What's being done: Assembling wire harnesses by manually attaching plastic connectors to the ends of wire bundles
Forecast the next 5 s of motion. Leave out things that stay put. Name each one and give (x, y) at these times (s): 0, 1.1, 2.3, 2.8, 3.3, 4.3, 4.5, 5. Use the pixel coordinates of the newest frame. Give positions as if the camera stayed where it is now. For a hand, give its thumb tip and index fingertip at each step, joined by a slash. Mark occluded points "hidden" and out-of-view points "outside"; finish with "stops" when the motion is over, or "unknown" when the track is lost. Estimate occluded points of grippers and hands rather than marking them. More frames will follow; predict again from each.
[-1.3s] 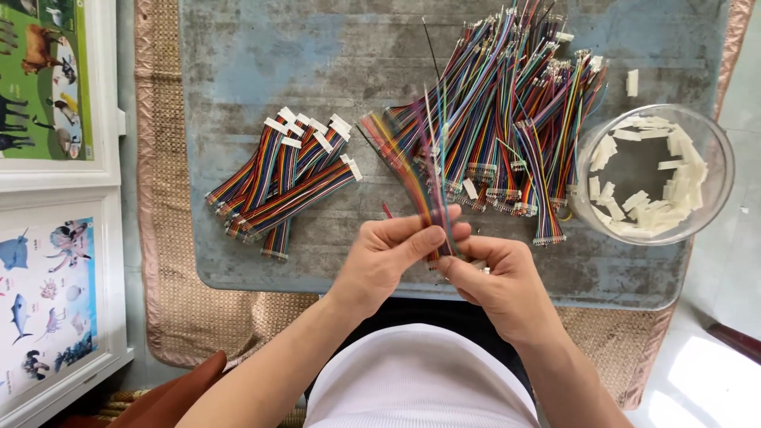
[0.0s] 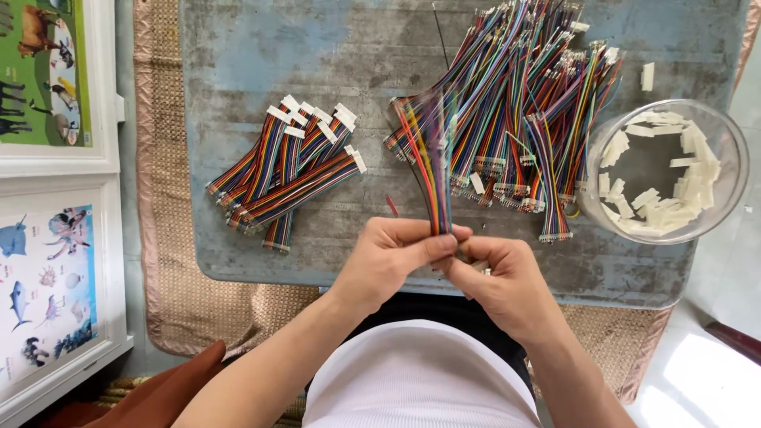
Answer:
rainbow wire bundle with bare terminals: (432, 188) (420, 273) (408, 229) (483, 149) (468, 151) (480, 146) (486, 119) (528, 87)
handful of white plastic connectors: hidden hidden (492, 228) (459, 233) (450, 240) (441, 227) (440, 224) (445, 234)
left hand: (453, 238)/(465, 230) (469, 247)/(476, 253) (436, 202)/(442, 201) (465, 127)/(468, 82) (337, 188)/(280, 127) (444, 187)/(442, 201) (448, 174)/(451, 183) (517, 108)/(451, 36)
right hand: (440, 258)/(442, 271) (484, 213)/(455, 220) (495, 218)/(480, 198) (490, 212)/(478, 184) (437, 277)/(456, 216) (455, 234)/(446, 217) (445, 234)/(444, 221) (449, 238)/(454, 235)

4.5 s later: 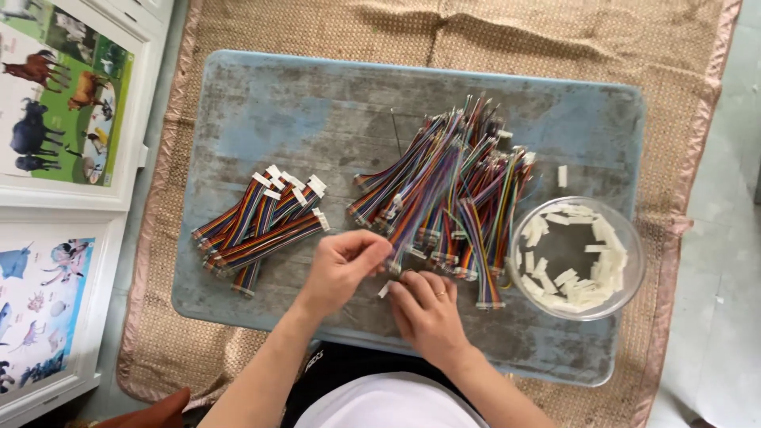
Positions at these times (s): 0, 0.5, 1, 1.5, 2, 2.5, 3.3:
rainbow wire bundle with bare terminals: (422, 208) (455, 189) hidden hidden hidden hidden hidden
handful of white plastic connectors: (388, 289) (393, 298) (384, 294) (394, 286) (386, 288) (389, 283) (437, 290)
rainbow wire bundle with white connector: hidden hidden hidden (395, 208) (383, 185) (378, 161) (424, 201)
left hand: (387, 246)/(391, 254) (441, 203)/(404, 146) (416, 216)/(412, 162) (406, 227)/(391, 212) (365, 203)/(362, 201) (351, 151)/(348, 144) (407, 248)/(409, 235)
right hand: (391, 298)/(391, 287) (396, 302)/(400, 301) (381, 301)/(386, 286) (395, 293)/(397, 287) (388, 292)/(393, 290) (392, 288)/(395, 283) (436, 253)/(423, 253)

